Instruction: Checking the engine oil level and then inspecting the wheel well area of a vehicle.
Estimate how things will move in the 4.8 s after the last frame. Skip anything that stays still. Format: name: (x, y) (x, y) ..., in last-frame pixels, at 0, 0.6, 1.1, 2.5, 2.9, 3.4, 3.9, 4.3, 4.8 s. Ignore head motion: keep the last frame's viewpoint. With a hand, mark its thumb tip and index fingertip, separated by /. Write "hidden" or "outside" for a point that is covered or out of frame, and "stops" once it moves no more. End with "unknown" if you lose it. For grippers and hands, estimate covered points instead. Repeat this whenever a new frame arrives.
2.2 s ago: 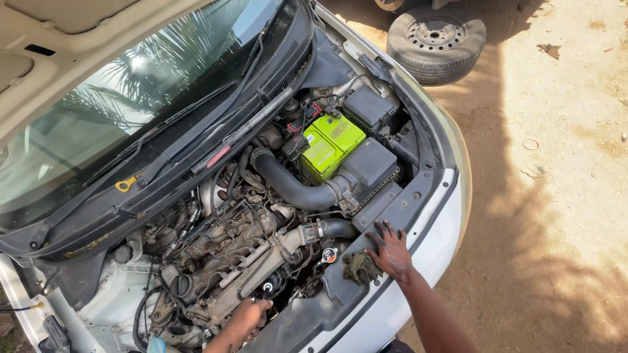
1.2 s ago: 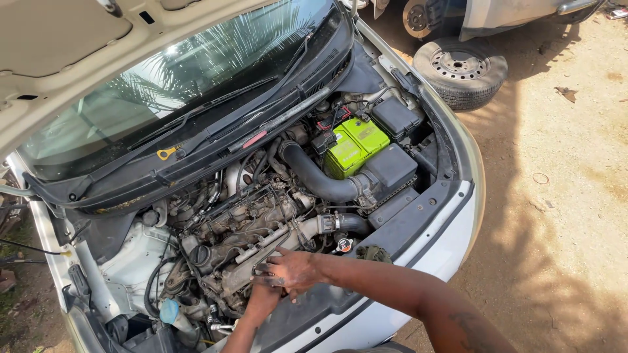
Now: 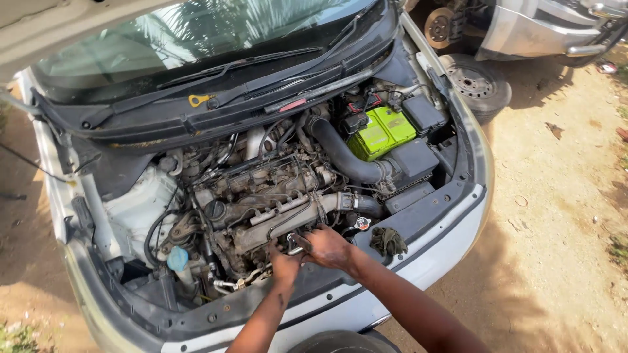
left hand: (307, 248)/(290, 238) (286, 243)/(295, 240) (291, 246)/(297, 233) (295, 250)/(301, 230) (312, 259)/(315, 236) (290, 241)/(301, 225) (304, 238)/(313, 239) (310, 238)/(313, 242) (305, 248)/(293, 249)
right hand: (306, 263)/(294, 232) (323, 264)/(310, 249) (295, 261)/(283, 246) (304, 252)/(306, 246) (321, 265)/(324, 263) (318, 255)/(316, 252) (326, 261)/(323, 259) (326, 260)/(325, 253) (313, 256)/(308, 236)

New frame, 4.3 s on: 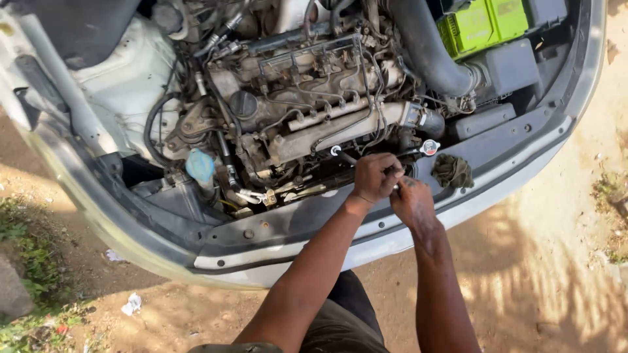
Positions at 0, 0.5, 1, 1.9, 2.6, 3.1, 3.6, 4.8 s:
L-shaped socket wrench: (357, 164) (359, 171) (366, 173) (372, 173) (376, 150) (379, 146) (375, 163) (356, 172)
long grey metal pipe: outside outside outside outside hidden hidden outside (432, 202)
left hand: (403, 170)/(395, 171) (376, 174)/(351, 167) (383, 168)/(388, 167) (394, 167)/(354, 160) (407, 174)/(393, 179) (403, 167)/(390, 169) (383, 166)/(353, 156) (382, 169)/(361, 167)
right hand: (392, 187)/(393, 180) (383, 184)/(383, 160) (408, 206)/(419, 180) (455, 168)/(457, 144) unknown

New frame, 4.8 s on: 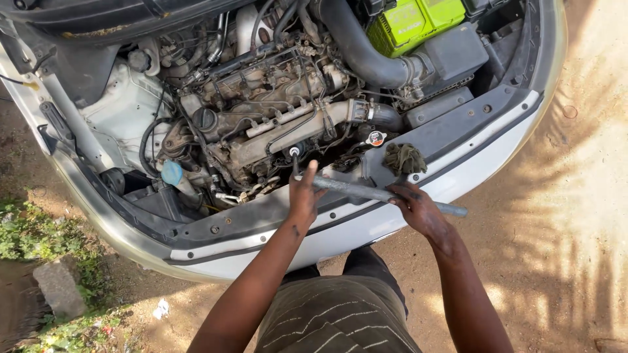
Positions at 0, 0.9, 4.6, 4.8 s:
L-shaped socket wrench: (296, 171) (303, 162) (288, 176) (282, 174)
long grey metal pipe: (383, 195) (364, 221) (206, 169) (168, 124)
left hand: (313, 165)/(308, 166) (329, 166)/(298, 151) unknown
right hand: (390, 201)/(387, 188) (386, 271)/(398, 272) (270, 187)/(284, 163) (273, 178)/(284, 160)

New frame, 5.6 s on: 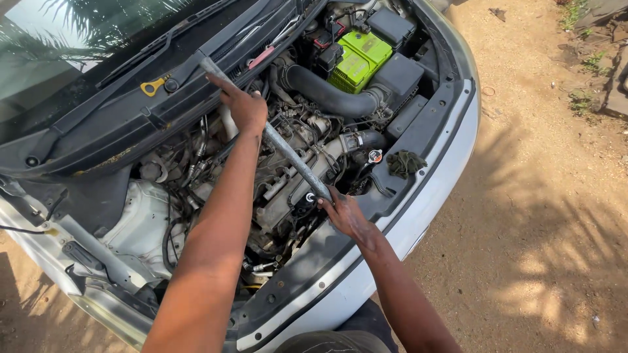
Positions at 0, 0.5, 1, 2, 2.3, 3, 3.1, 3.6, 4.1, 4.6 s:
L-shaped socket wrench: (321, 200) (333, 201) (327, 197) (332, 194) (333, 198) (318, 208) (318, 208) (314, 206) stops
long grey metal pipe: (265, 127) (343, 115) (326, 109) (391, 145) (411, 186) (402, 203) (407, 203) (403, 224) (400, 234) (397, 235)
left hand: (255, 96)/(207, 78) (359, 104)/(329, 64) (348, 180)/(324, 160) (354, 197)/(347, 177) (367, 212)/(354, 191) (362, 219)/(330, 196) (371, 204)/(343, 182) (353, 187)/(350, 191) (353, 194)/(351, 196) (354, 194)/(352, 196)
right hand: (322, 200)/(324, 187) (334, 206)/(336, 190) (361, 174)/(358, 159) (414, 123)/(415, 122) (433, 185)/(436, 180) (432, 214)/(440, 208) (433, 209)/(440, 204) (428, 241)/(441, 241) (422, 259)/(438, 262) (416, 266)/(431, 268)

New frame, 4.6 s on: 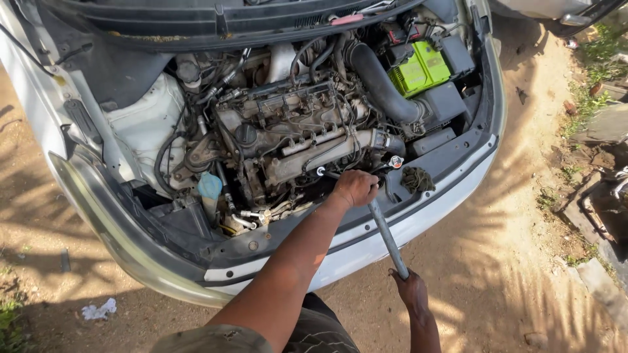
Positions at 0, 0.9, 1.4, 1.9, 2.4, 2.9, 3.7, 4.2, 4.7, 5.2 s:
L-shaped socket wrench: (337, 176) (339, 154) (238, 19) (206, 24) (219, 28) (178, 23) (178, 23) hidden hidden hidden
long grey metal pipe: (388, 238) (467, 263) (403, 250) (369, 146) (269, 31) (247, 26) stops
left hand: (375, 186)/(371, 187) (338, 138)/(334, 147) (117, 24)/(151, 27) (125, 21)/(134, 26) (133, 46)/(129, 48) (134, 46)/(123, 39) (238, 152)/(244, 137) (248, 140)/(236, 134) (251, 133)/(233, 133) (239, 152)/(248, 128)
right hand: (389, 271)/(399, 278) (428, 285)/(429, 294) (402, 274)/(406, 273) (376, 180)/(382, 175) (291, 46)/(295, 36) (286, 35)/(280, 12) (331, 229)/(334, 211) stops

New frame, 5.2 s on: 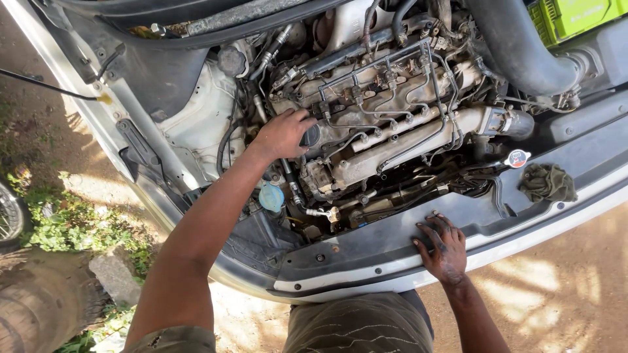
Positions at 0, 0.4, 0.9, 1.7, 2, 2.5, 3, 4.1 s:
left hand: (304, 151)/(313, 118) (321, 146)/(290, 125) (323, 141)/(293, 128) (318, 149)/(306, 121) (319, 141)/(300, 130) (302, 153)/(315, 122) (310, 153)/(313, 119) (316, 147)/(301, 120)

